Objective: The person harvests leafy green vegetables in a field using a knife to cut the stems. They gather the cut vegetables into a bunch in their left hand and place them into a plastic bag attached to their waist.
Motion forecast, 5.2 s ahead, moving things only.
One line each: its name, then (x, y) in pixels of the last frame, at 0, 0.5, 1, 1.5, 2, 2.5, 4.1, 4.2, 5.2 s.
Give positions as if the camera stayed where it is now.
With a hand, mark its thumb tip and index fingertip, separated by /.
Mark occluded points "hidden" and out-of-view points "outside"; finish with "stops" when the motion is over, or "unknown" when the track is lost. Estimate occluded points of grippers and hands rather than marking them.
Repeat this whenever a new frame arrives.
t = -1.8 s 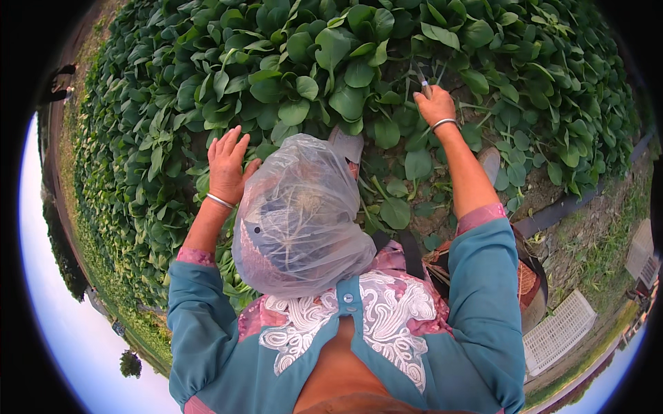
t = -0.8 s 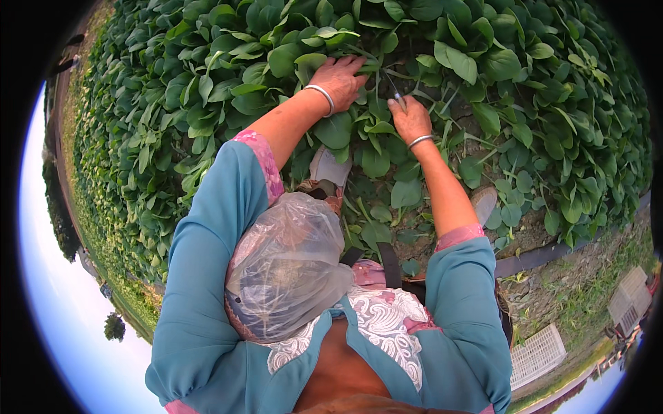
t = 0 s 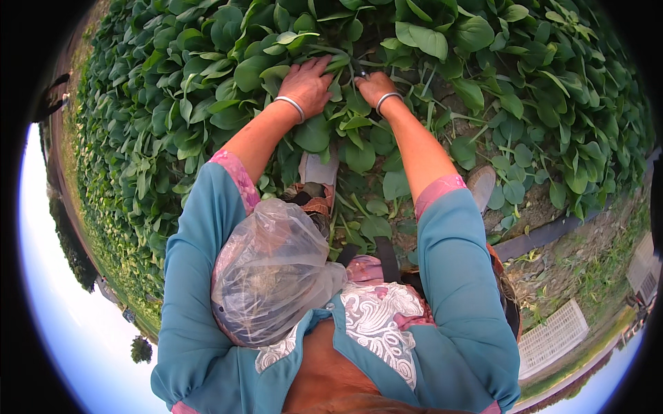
small knife: (363, 73) (359, 75) (354, 75) (362, 71) (392, 52) (366, 66) (346, 58) (347, 57) (350, 67)
bunch of bok choy: (315, 59) (315, 59) (316, 64) (313, 67) (324, 80) (309, 61) (299, 74) (300, 74) (300, 80)
left hand: (327, 94)/(328, 77) (332, 93)/(329, 76) (331, 81)/(331, 71) (317, 67)/(320, 64) (328, 72)/(314, 48) (300, 65)/(314, 51) (287, 79)/(300, 58) (287, 79)/(301, 59) (292, 84)/(304, 68)
right hand: (354, 81)/(364, 85) (349, 82)/(358, 85) (347, 80)/(353, 93) (354, 79)/(364, 84) (361, 68)/(367, 60) (360, 77)/(371, 84) (344, 67)/(350, 66) (344, 66)/(350, 65) (352, 75)/(356, 74)

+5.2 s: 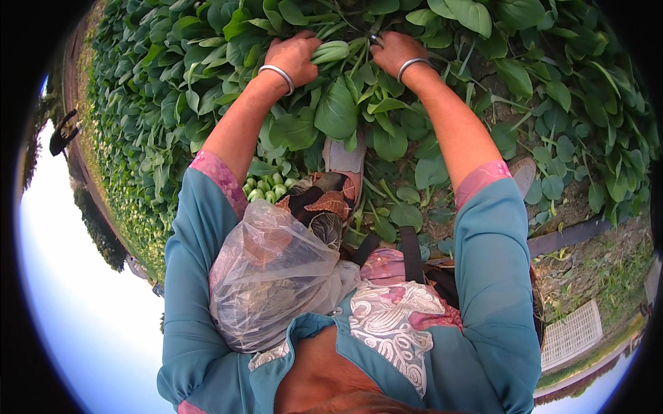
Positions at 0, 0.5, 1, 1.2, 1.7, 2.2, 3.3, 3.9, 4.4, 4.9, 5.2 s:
small knife: (374, 39) (370, 40) (381, 39) (386, 39) (400, 39) (392, 53) (387, 54) (399, 37) (390, 45) (383, 53) (403, 82)
bunch of bok choy: (319, 55) (314, 54) (308, 64) (244, 39) (356, 72) (352, 79) (348, 80) (354, 103) (340, 45) (371, 116) (363, 141)
left hand: (309, 62)/(321, 43) (307, 62)/(315, 39) (318, 73)/(320, 34) (296, 67)/(282, 16) (348, 83)/(360, 56) (337, 87)/(343, 69) (335, 86)/(339, 73) (343, 106)/(357, 78) (344, 65)/(357, 10) (357, 131)/(383, 88) (348, 144)/(375, 118)
right hand: (377, 49)/(381, 47) (373, 49)/(378, 46) outside outside (391, 57)/(403, 61) (393, 65)/(402, 64) (392, 67)/(400, 63) (382, 52)/(387, 55) (380, 14)/(385, 23) (379, 71)/(386, 75) (401, 100)/(415, 98)

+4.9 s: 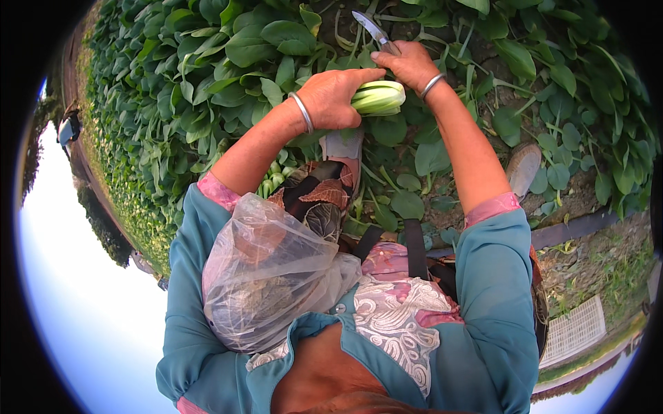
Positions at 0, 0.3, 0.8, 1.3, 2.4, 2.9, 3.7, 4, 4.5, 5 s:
small knife: (378, 36) (400, 66) (404, 76) (404, 77) (403, 74) (410, 36) (378, 30) (364, 49) (351, 53) (349, 54)
bunch of bok choy: (367, 99) (360, 127) (349, 119) (345, 117) (345, 112) (353, 121) (341, 51) (319, 72) (312, 81) (312, 81)
left hand: (352, 115)/(378, 71) (344, 130)/(372, 103) (328, 123)/(356, 101) (325, 122)/(354, 99) (332, 123)/(356, 97) (343, 129)/(375, 87) (364, 80)/(364, 32) (304, 83)/(311, 55) (298, 95)/(302, 71) (299, 96)/(305, 67)
right hand: (375, 55)/(383, 59) (398, 83)/(414, 82) (410, 89)/(420, 87) (408, 88)/(419, 86) (402, 86)/(417, 84) (396, 50)/(393, 44) (352, 37)/(355, 38) (358, 60)/(373, 60) (349, 61)/(361, 60) (349, 62)/(361, 61)

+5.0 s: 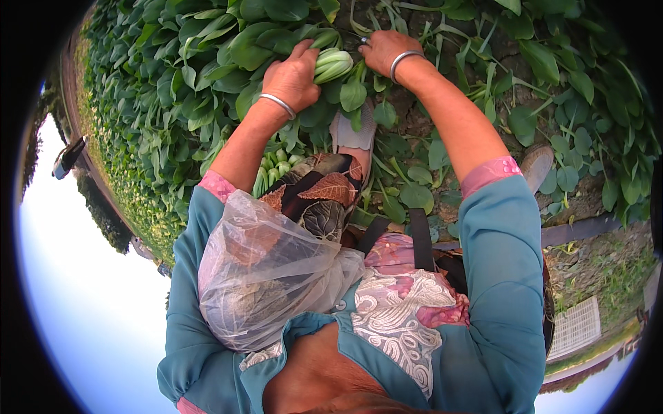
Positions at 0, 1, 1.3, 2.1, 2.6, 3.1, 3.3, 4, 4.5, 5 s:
small knife: (364, 40) (364, 46) (364, 44) (363, 46) (359, 44) (389, 52) (434, 34) hidden hidden hidden
bunch of bok choy: (324, 67) (322, 75) (322, 75) (322, 78) (323, 77) (328, 72) (321, 74) (436, 243) (541, 363) (434, 393)
left hand: (310, 82)/(316, 52) (311, 89)/(317, 56) (311, 89)/(317, 56) (312, 92)/(317, 57) (313, 91)/(318, 57) (322, 87)/(325, 54) (328, 96)/(325, 50) unknown
right hand: (363, 49)/(375, 48) (358, 56)/(371, 56) (359, 53)/(375, 55) (357, 54)/(372, 56) (355, 53)/(368, 52) (380, 61)/(395, 70) (412, 48)/(423, 64) unknown

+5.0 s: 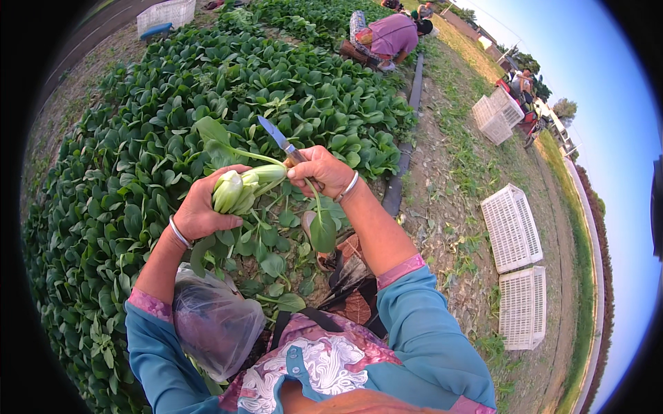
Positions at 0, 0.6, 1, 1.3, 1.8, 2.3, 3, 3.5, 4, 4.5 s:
small knife: (286, 146) (285, 131) (290, 127) (272, 130) (265, 132) (258, 157) (262, 152) (263, 138) (256, 145) (249, 164)
bunch of bok choy: (234, 199) (224, 195) (215, 180) (225, 176) (240, 180) (210, 189) (226, 189) (229, 184) (186, 302) (176, 365)
left hand: (240, 225)/(249, 175) (232, 217)/(240, 170) (234, 195)/(229, 165) (246, 188)/(237, 157) (257, 190)/(250, 158) (220, 186)/(223, 161) (238, 196)/(237, 167) (241, 197)/(239, 165) (125, 260)/(112, 230) (188, 369)/(164, 357)
right hand: (292, 173)/(287, 170) (279, 158)/(272, 146) (281, 155)/(284, 149) (259, 158)/(270, 157) (254, 151)/(258, 160) (261, 175)/(271, 168) (268, 161)/(281, 157) (252, 163)/(258, 161) (262, 168)/(260, 154) (258, 183)/(256, 169)

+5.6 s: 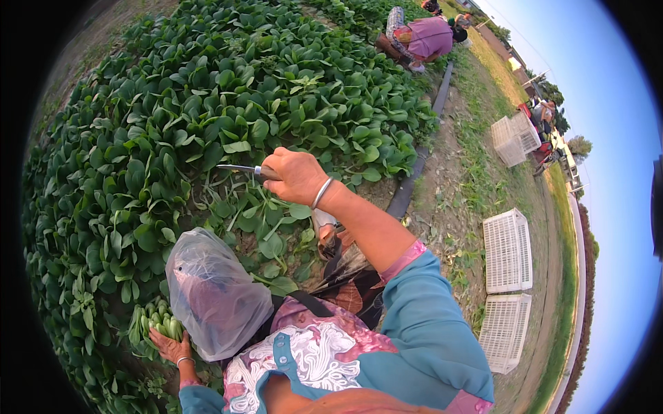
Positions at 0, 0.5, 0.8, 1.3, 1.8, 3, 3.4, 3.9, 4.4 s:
small knife: (252, 170) (248, 180) (248, 188) (243, 197) (227, 196) (190, 208) (185, 208) (183, 211) (192, 187)
left hand: (182, 334)/(148, 326) (183, 338)/(147, 323) (177, 337)/(145, 324) (146, 292)/(133, 278) (195, 195)/(191, 184) (177, 223)/(174, 211) (177, 224)/(173, 213) (177, 223)/(172, 213) (180, 211)/(173, 202)
right hand: (269, 185)/(270, 172) (265, 196)/(268, 182) (267, 200)/(269, 188) (255, 206)/(259, 199) (232, 209)/(240, 208) (189, 215)/(198, 216) (186, 213)/(192, 213) (185, 217)/(189, 217) (188, 200)/(194, 205)

